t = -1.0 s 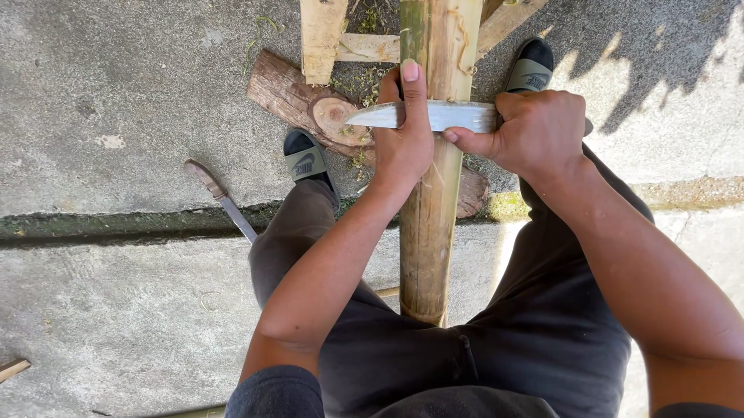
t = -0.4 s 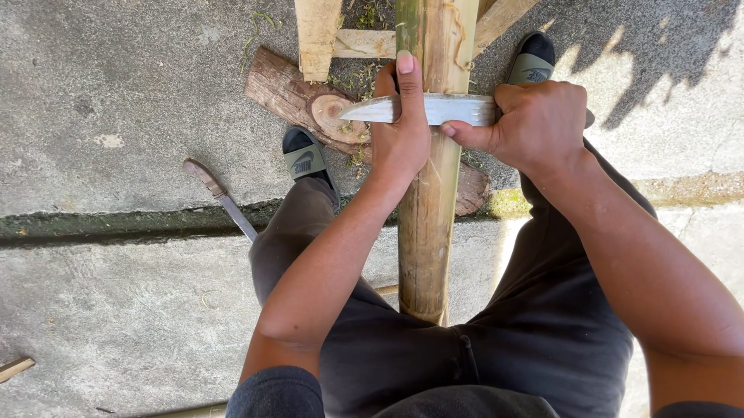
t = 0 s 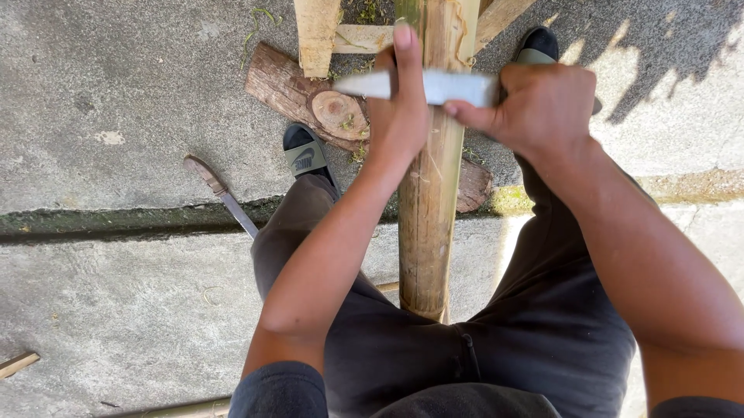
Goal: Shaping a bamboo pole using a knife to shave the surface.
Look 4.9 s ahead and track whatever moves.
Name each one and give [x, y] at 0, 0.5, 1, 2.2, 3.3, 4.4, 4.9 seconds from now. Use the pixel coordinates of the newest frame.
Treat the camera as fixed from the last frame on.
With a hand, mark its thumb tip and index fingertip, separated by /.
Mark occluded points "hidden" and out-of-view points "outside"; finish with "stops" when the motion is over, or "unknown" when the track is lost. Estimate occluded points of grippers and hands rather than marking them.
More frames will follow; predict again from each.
straight knife with broad silver blade: [464, 89] [461, 113] [461, 108] [465, 98] [461, 133] [466, 113] [468, 39]
left hand: [406, 44]/[414, 54] [405, 68]/[409, 44] [401, 58]/[411, 55] [402, 52]/[421, 61] [389, 92]/[414, 110] [396, 72]/[420, 79] outside/[437, 32]
right hand: [454, 117]/[516, 111] [444, 135]/[509, 129] [443, 134]/[510, 127] [447, 125]/[518, 122] [440, 158]/[509, 154] [443, 140]/[516, 136] [444, 71]/[522, 63]

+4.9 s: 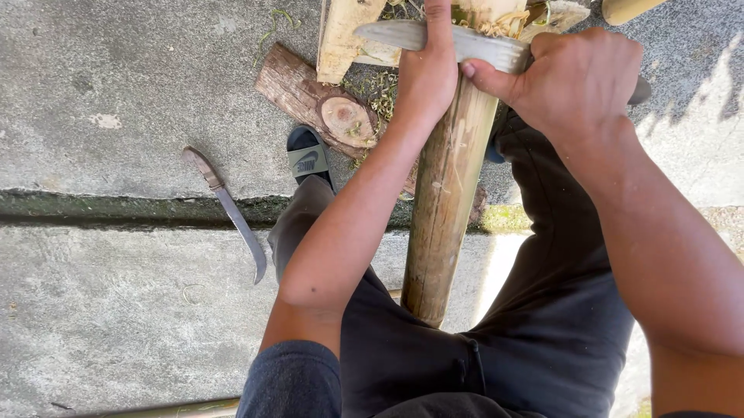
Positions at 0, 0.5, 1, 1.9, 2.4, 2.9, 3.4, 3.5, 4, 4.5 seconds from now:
straight knife with broad silver blade: [496, 53] [483, 45] [491, 137] [513, 16] [499, 112] [490, 32] [486, 36] [486, 72] [505, 32] [508, 53]
left hand: outside/[461, 44] outside/[457, 24] [422, 91]/[442, 100] outside/[471, 11] [444, 65]/[454, 76] outside/[466, 37] outside/[457, 32] [431, 18]/[454, 44] outside/[467, 24] outside/[469, 36]
right hand: [472, 82]/[548, 82] [479, 72]/[528, 98] [463, 162]/[536, 162] [490, 46]/[526, 66] [470, 137]/[543, 137] [474, 65]/[541, 71] [471, 63]/[527, 77] [467, 90]/[536, 97] [479, 64]/[550, 55] [483, 77]/[555, 78]

